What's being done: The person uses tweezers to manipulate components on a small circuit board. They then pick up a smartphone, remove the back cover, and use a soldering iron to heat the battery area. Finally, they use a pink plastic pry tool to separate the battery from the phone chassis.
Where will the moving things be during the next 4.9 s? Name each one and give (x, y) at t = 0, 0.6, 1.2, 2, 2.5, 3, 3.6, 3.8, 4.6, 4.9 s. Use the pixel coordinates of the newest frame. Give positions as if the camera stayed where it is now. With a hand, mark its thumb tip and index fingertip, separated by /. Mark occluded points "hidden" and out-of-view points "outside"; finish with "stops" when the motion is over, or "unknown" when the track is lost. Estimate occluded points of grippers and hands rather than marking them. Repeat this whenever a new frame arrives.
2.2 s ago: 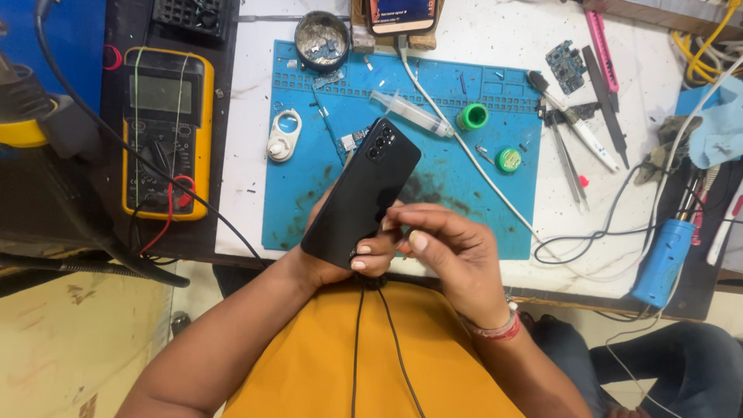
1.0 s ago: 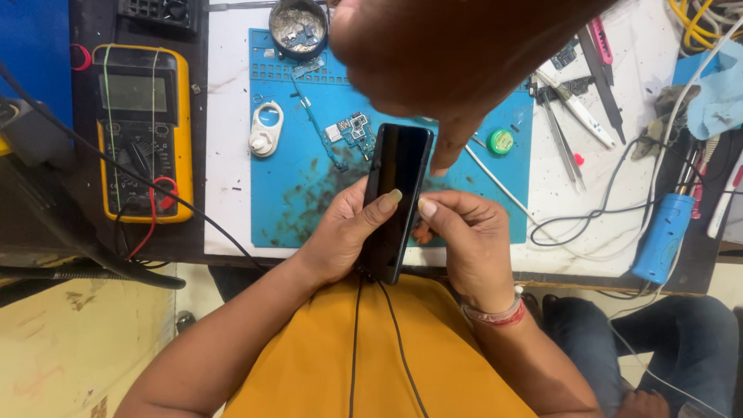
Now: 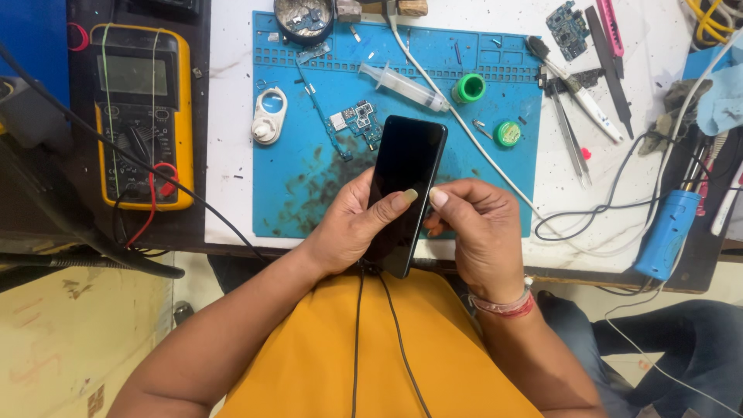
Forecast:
black smartphone: (405, 195) (359, 201) (360, 204) (356, 207) (350, 211) (378, 220) (376, 222) stops
left hand: (405, 195)/(417, 186) (287, 146)/(389, 172) (287, 143)/(396, 182) (282, 145)/(393, 183) (285, 149)/(379, 201) (374, 177)/(386, 179) (377, 181)/(389, 179) (375, 180)/(386, 182) stops
right hand: (441, 195)/(431, 195) (395, 237)/(399, 219) (398, 238)/(399, 223) (392, 241)/(391, 226) (390, 241)/(389, 229) (414, 223)/(408, 220) (412, 222)/(409, 222) (411, 223)/(407, 223) stops

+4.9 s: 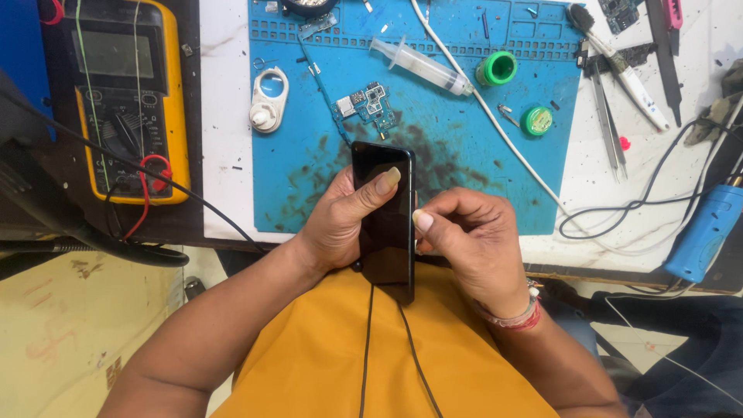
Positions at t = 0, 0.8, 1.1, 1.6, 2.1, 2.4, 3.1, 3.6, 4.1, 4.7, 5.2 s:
black smartphone: (385, 221) (383, 221) (382, 219) (382, 221) (373, 222) (356, 228) (340, 222) (328, 217) (340, 221) (374, 236) (381, 227)
left hand: (390, 176)/(402, 178) (384, 172)/(403, 189) (382, 175)/(402, 195) (389, 177)/(399, 182) (349, 156)/(378, 192) (337, 145)/(374, 191) (318, 131)/(365, 190) (299, 126)/(362, 193) (312, 125)/(364, 198) (344, 152)/(384, 192) (406, 225)/(378, 153)
right hand: (423, 217)/(421, 225) (423, 223)/(417, 221) (418, 220)/(418, 224) (421, 221)/(418, 222) (409, 227)/(401, 212) (388, 258)/(354, 234) (368, 281)/(353, 269) (370, 279)/(356, 267) (376, 264)/(369, 247) (387, 255)/(411, 199) (411, 251)/(439, 197)

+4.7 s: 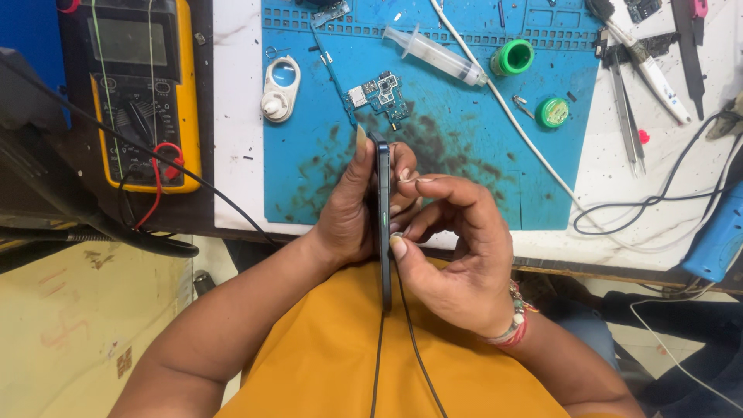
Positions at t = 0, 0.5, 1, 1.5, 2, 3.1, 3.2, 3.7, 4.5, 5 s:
black smartphone: (384, 224) (392, 214) (395, 222) (414, 222) (416, 220) (418, 227) (417, 226) (421, 226) stops
left hand: (356, 139)/(396, 181) (418, 213)/(390, 141) (420, 226)/(400, 166) (424, 261)/(410, 131) (435, 283)/(410, 144) (438, 294)/(414, 155) (437, 295)/(411, 152) (439, 292)/(415, 154) (447, 294)/(419, 152) (434, 291)/(422, 153)
right hand: (397, 244)/(423, 186) (422, 239)/(452, 183) (422, 242)/(464, 188) (440, 233)/(494, 178) (444, 228)/(507, 171) (453, 210)/(522, 152) (451, 209)/(514, 155) (456, 206)/(521, 155) (480, 204)/(537, 151) (493, 196)/(508, 153)

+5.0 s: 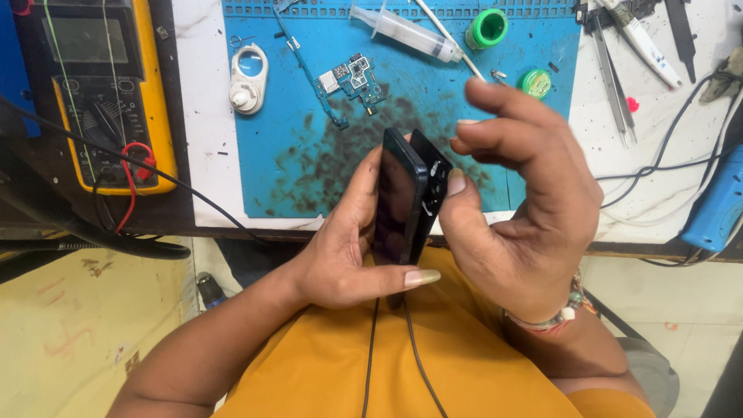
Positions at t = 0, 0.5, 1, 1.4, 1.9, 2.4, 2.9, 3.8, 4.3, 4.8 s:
black smartphone: (398, 211) (378, 222) (372, 210) (370, 209) (353, 193) (350, 188) (301, 163) (399, 148) (483, 157) (447, 129)
black phone back cover: (427, 197) (416, 219) (418, 253) (407, 307) (396, 349) (409, 347) (646, 297) (651, 26) stops
left hand: (416, 279)/(397, 137) (370, 265)/(433, 164) (343, 236)/(432, 155) (333, 216)/(438, 155) (295, 144)/(410, 144) (287, 131)/(395, 133) (221, 110)/(344, 90) (370, 126)/(414, 94) (368, 148)/(365, 97) (353, 117)/(330, 62)
right hand: (463, 175)/(472, 127) (447, 183)/(439, 147) (469, 236)/(477, 191) (481, 329)/(487, 292) outside/(466, 384) outside/(521, 406) (628, 237)/(633, 243) (428, 236)/(477, 166) (481, 216)/(520, 155) (482, 181)/(524, 136)

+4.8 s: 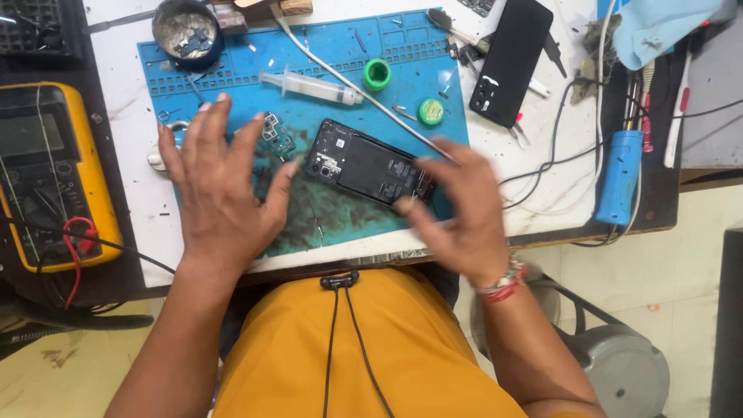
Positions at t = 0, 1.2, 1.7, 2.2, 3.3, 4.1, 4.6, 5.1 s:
blue-handled soldering iron: (620, 176) (559, 256) (413, 225) (412, 227) (429, 225) (405, 217) (419, 223) (436, 231)
small blue circuit board with long arm: (272, 134) hidden (231, 135) stops
left hand: (287, 167)/(259, 124) (342, 191)/(308, 137) (342, 197)/(311, 148) stops
right hand: (407, 205)/(430, 163) (555, 280)/(559, 243) (397, 238)/(418, 203) (401, 241)/(416, 209) (423, 241)/(432, 206) (397, 232)/(406, 197) (414, 239)/(422, 205) (432, 245)/(439, 210)

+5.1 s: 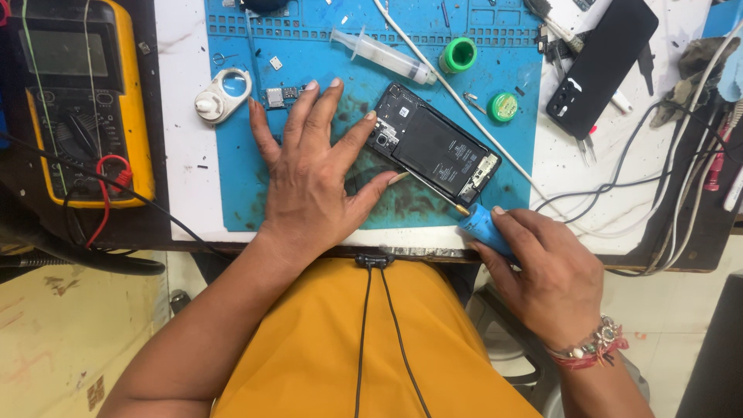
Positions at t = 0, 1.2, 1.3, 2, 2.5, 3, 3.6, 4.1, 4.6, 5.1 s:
blue-handled soldering iron: (491, 233) (483, 233) (480, 229) (497, 238) (504, 243) (503, 243) (490, 235) (482, 228) (467, 216) (458, 212)
right hand: (481, 246)/(498, 211) (475, 244)/(490, 209) (470, 244)/(487, 209) (483, 248)/(503, 217) (493, 252)/(512, 221) (492, 252)/(511, 221) (482, 246)/(498, 212) (476, 243)/(489, 208) (459, 232)/(473, 195) (447, 226)/(462, 191)

